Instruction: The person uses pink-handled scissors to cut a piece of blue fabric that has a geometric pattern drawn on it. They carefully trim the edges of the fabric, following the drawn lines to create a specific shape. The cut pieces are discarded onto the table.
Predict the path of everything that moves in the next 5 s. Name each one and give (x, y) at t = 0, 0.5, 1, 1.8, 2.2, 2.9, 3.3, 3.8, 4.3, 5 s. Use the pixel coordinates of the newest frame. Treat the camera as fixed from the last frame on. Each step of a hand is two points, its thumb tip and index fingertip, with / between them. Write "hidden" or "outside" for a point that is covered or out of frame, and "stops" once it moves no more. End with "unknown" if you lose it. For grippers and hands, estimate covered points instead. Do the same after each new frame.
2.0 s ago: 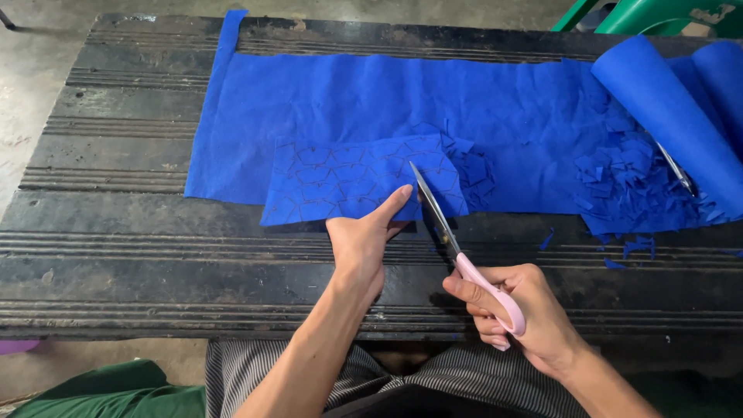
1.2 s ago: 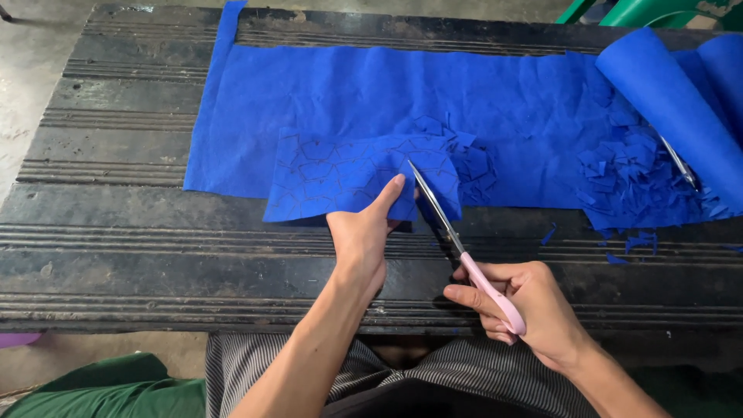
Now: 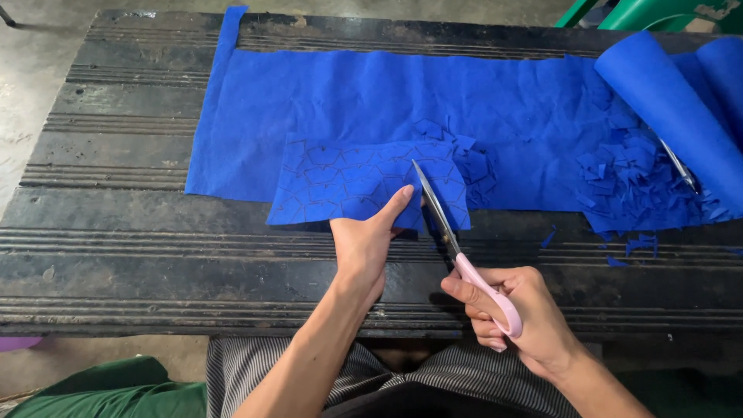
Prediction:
pink-handled scissors: (455, 250) (451, 250) (451, 246) (443, 241) (441, 242) (456, 233) (457, 235) (459, 239) (464, 244) (473, 250)
blue fabric piece with drawn geometric pattern: (358, 181) (357, 183) (361, 184) (358, 185) (359, 186) (384, 191) (384, 207) (381, 220) (381, 239) (380, 237)
left hand: (412, 186)/(402, 185) (411, 188)/(391, 182) (415, 192)/(387, 183) (411, 189)/(373, 174) (412, 189)/(390, 181) (395, 130)/(395, 126) (413, 142)/(395, 149) (407, 158)/(405, 157) (410, 173)/(415, 177) (420, 176)/(413, 181)
right hand: (446, 285)/(449, 297) (439, 287)/(437, 296) (444, 283)/(438, 291) (428, 271)/(451, 291) (424, 276)/(440, 295) (448, 272)/(446, 268) (447, 273)/(444, 270) (450, 277)/(445, 274) (458, 280)/(450, 279) (458, 276)/(459, 284)

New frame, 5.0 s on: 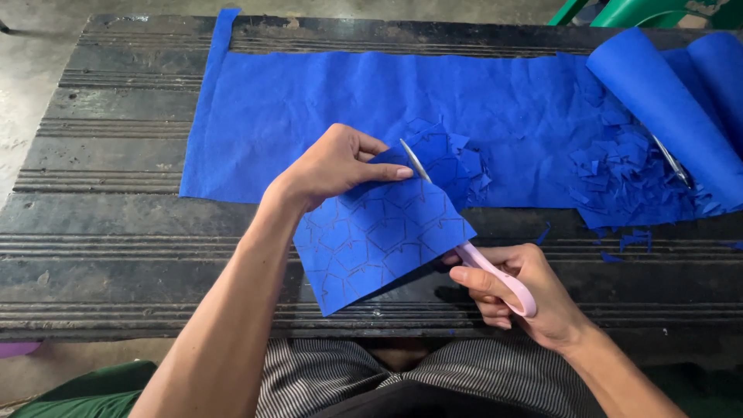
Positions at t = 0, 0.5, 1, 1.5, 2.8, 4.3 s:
pink-handled scissors: (467, 247) (468, 244) (465, 244) (465, 245) (469, 236) (479, 223)
blue fabric piece with drawn geometric pattern: (374, 236) (385, 233) (383, 227) (395, 226) (388, 222) (332, 244)
small patterned blue fabric strip: hidden hidden hidden hidden (451, 154) (451, 212)
left hand: (412, 174)/(406, 179) (417, 168)/(406, 184) (415, 164)/(406, 182) (419, 161)/(378, 177) (420, 160)/(427, 174) (437, 217)/(454, 189)
right hand: (452, 273)/(454, 281) (457, 274)/(454, 276) (457, 276)/(456, 280) (455, 273)/(473, 294) (465, 275)/(459, 275) (465, 256)/(462, 262)

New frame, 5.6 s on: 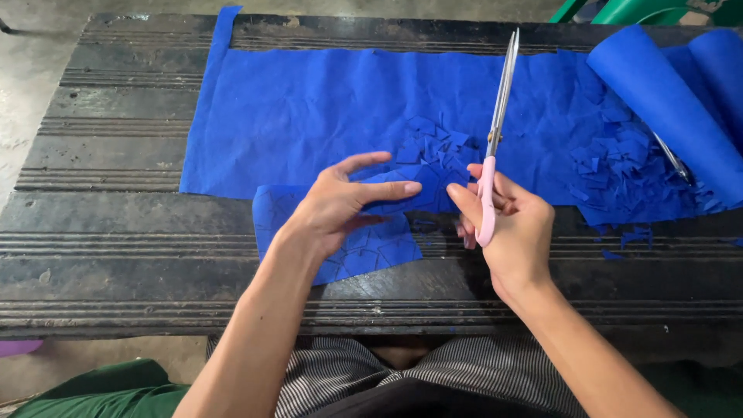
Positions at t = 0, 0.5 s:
left hand: (417, 190)/(398, 157) (436, 184)/(422, 184)

